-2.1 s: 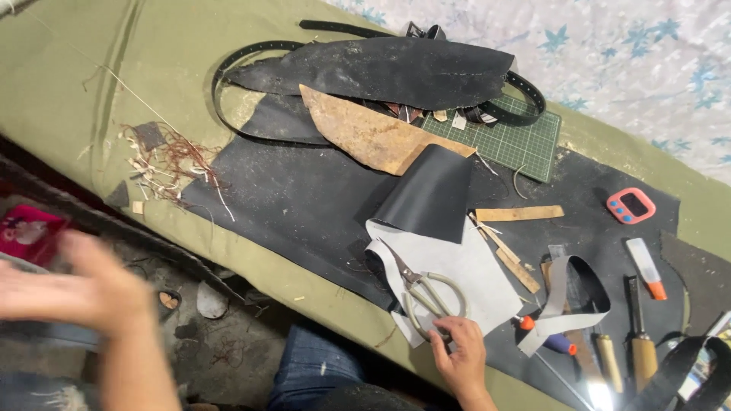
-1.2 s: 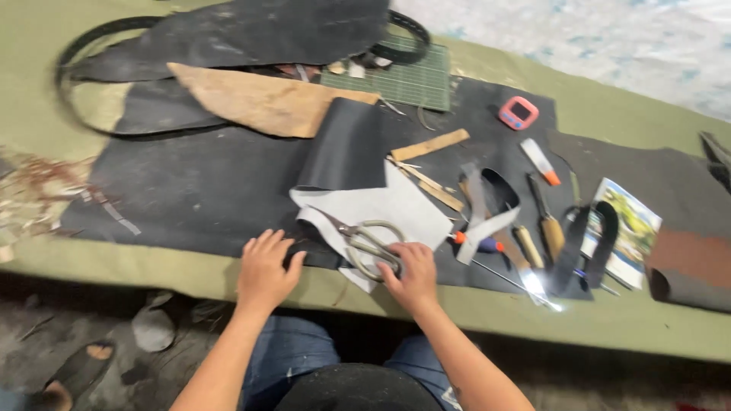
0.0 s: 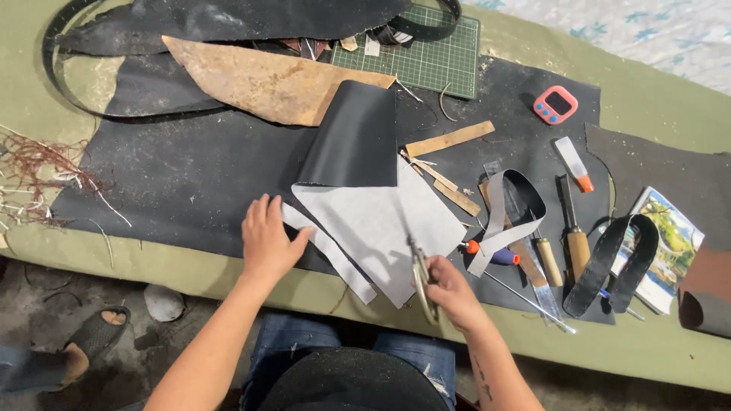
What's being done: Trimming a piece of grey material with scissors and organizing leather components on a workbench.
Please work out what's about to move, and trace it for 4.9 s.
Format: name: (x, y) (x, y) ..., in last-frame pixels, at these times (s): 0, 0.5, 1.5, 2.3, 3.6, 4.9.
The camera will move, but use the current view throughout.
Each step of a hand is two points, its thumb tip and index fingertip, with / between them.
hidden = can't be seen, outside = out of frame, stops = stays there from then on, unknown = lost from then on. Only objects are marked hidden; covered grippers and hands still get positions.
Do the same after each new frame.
large metal scissors: (419, 265) (389, 262) (371, 277) (506, 256) (459, 250) (489, 267)
black leather sheet with white backing: (365, 188) (365, 188) (365, 188) (365, 188) (377, 183) (225, 127)
long grey-backed leather strip: (331, 253) (321, 249) (334, 250) (335, 226) (322, 230) (343, 230)
left hand: (311, 233)/(279, 199) (285, 214)/(282, 201) (297, 196)/(297, 182) (190, 172)/(183, 152) (327, 187)/(313, 148) (304, 223)/(285, 185)
right hand: (423, 293)/(418, 273) (393, 282)/(401, 260) (361, 300)/(371, 294) (471, 263)/(475, 261) (445, 261)/(453, 258) (468, 262)/(474, 259)

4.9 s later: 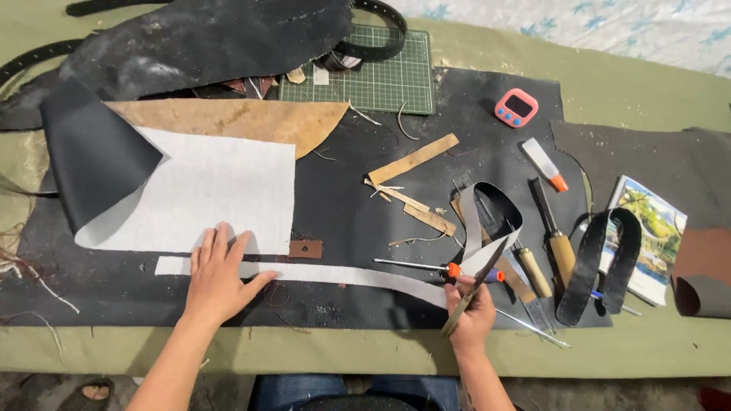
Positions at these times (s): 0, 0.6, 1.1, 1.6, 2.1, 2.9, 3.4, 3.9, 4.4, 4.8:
large metal scissors: (472, 291) (524, 269) (549, 264) (534, 283) stops
long grey-backed leather strip: (314, 273) (311, 303) stops
long grey-backed leather strip: (489, 219) (489, 219) (489, 219) (489, 219) (486, 215) (362, 290) (334, 290) (315, 282) (335, 280) (335, 280)
left hand: (271, 272)/(247, 235) (266, 270)/(248, 243) (258, 264)/(247, 243) (255, 264)/(247, 251) (244, 267)/(242, 269) (342, 312)/(343, 267) (190, 251)/(188, 234) (198, 296)/(172, 271) (329, 313)/(319, 275) (341, 311)/(332, 271)
right hand: (450, 287)/(456, 283) (508, 285)/(526, 281) (535, 281)/(546, 289) (465, 260)/(493, 238) (460, 251)/(478, 231) (366, 346)/(357, 336) (501, 301)/(495, 293) (431, 302)/(436, 279) (393, 320)/(399, 286) (367, 332)/(377, 279)

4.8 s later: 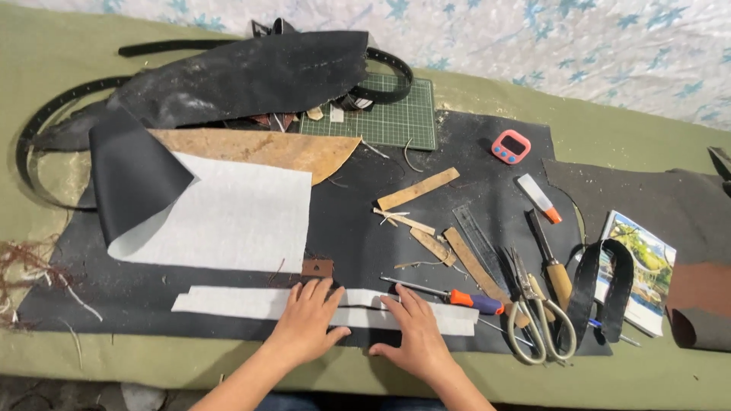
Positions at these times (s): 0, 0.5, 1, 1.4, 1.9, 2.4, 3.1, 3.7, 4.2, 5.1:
large metal scissors: (531, 306) (531, 306) (531, 306) (531, 306) (531, 306) (529, 300) (529, 299) (528, 307) (565, 333) (572, 327)
black leather sheet with white backing: (200, 201) (200, 201) (200, 201) (200, 201) (200, 201) (200, 201) (200, 201) (200, 201) (200, 201) (238, 213)
long grey-backed leather strip: (348, 317) (345, 312) (383, 293) (412, 130) (456, 155) stops
long grey-backed leather strip: (348, 298) (350, 307) (387, 286) (412, 127) (462, 157) stops
left hand: (347, 329)/(339, 289) (330, 312)/(336, 312) (255, 277)/(277, 265) (312, 117)/(315, 43) (306, 248)/(283, 218) (310, 251)/(286, 218) (309, 253)/(292, 229) (308, 255)/(291, 232) (314, 266)/(295, 238) (286, 259)/(286, 243)
right hand: (371, 351)/(382, 297) (398, 327)/(390, 322) (500, 294)/(486, 285) (516, 204)/(519, 191) (492, 243)/(506, 232) (533, 313)/(547, 301) (525, 316)/(533, 307) (528, 329)/(544, 310) (541, 327)/(548, 332) (540, 306)/(547, 313)

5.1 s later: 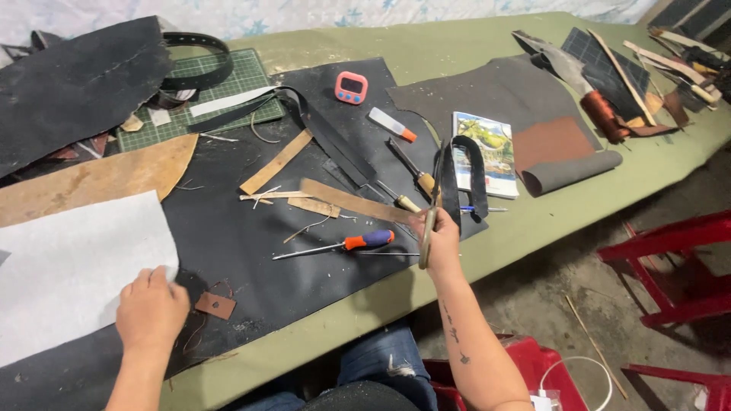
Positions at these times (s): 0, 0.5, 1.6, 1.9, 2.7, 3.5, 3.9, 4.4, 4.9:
large metal scissors: (431, 223) (393, 232) (333, 263) (301, 283) (290, 312) (238, 363) (233, 364) (232, 367) (265, 361)
black leather sheet with white backing: (74, 268) (114, 305) (69, 305) stops
tan leather strip with blue mark: (360, 204) (313, 195) (289, 237) (252, 279) (206, 369) (255, 301) (262, 304) (263, 305) (267, 311)
left hand: (168, 288)/(163, 272) (240, 331)/(239, 311) (160, 290)/(162, 276) (222, 280)/(226, 259) (203, 288)/(210, 300) (240, 314)/(261, 313) (251, 311)/(269, 317) (251, 311)/(268, 317) (253, 318)/(274, 322)
right hand: (410, 217)/(417, 221) (355, 240)/(363, 245) (334, 266)/(341, 267) (312, 293)/(316, 295) (313, 330)/(313, 313) (318, 395)/(282, 354) (317, 399)/(279, 354) (322, 397)/(283, 356) (305, 382)/(316, 370)

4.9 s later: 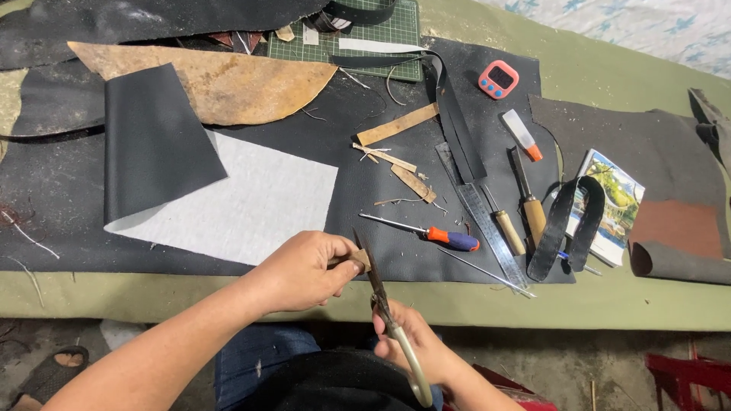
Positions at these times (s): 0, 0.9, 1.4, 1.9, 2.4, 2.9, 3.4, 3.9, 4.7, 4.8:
large metal scissors: (388, 317) (385, 318) (386, 317) (385, 318) (406, 303) (421, 279) (541, 267) (442, 270) (384, 282) (378, 291)
tan leather strip with blue mark: (354, 260) (356, 267) (358, 271) (358, 272) (353, 260) (376, 282) (434, 209) (351, 226) (295, 262) (296, 262)
left hand: (357, 264)/(371, 277) (360, 272)/(367, 288) (365, 274)/(371, 289) (365, 273)/(374, 287) (356, 265)/(353, 282) (365, 288)/(360, 302) (222, 236)/(237, 231) (301, 205)/(298, 174) (270, 193)/(295, 199) (272, 194)/(296, 200)
right hand: (372, 343)/(382, 337) (379, 367)/(362, 330) (397, 345)/(372, 335) (389, 340)/(376, 336) (374, 312)/(385, 322) (387, 287)/(390, 295) (501, 253)/(503, 265) (409, 270)/(410, 278) (372, 301)/(370, 278) (368, 310)/(366, 283)

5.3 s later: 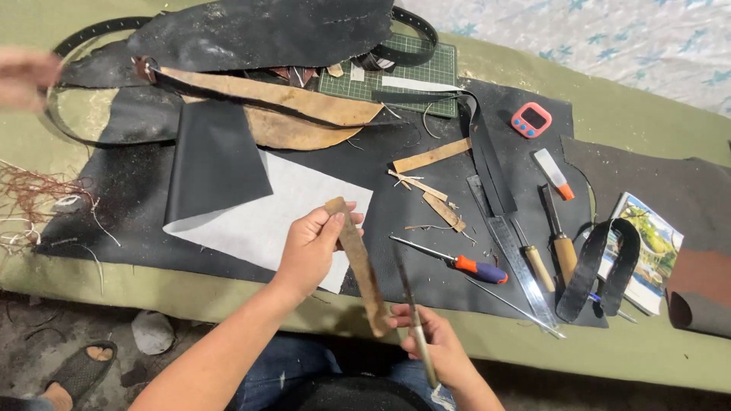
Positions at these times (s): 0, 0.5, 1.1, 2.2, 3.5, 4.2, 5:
large metal scissors: (415, 317) (433, 310) (437, 321) (441, 323) (485, 316) (451, 296) (488, 283)
tan leather strip with blue mark: (360, 266) (381, 279) (378, 268) (382, 262) (392, 122) stops
thin tan leather offcut: (419, 186) (419, 186) (419, 186) (419, 186) (419, 172) (427, 281) (428, 266)
left hand: (340, 215)/(356, 212) (361, 235)/(368, 206) (347, 226)/(351, 208) (380, 241)/(387, 231) (404, 193)/(406, 176) (392, 282)/(398, 288) (321, 265)/(335, 251)
right hand: (399, 340)/(393, 313) (414, 323)/(411, 333) (411, 325)/(416, 322) (416, 327)/(421, 318) (460, 319)/(461, 315) (433, 296)/(439, 288) (447, 287)/(456, 289)

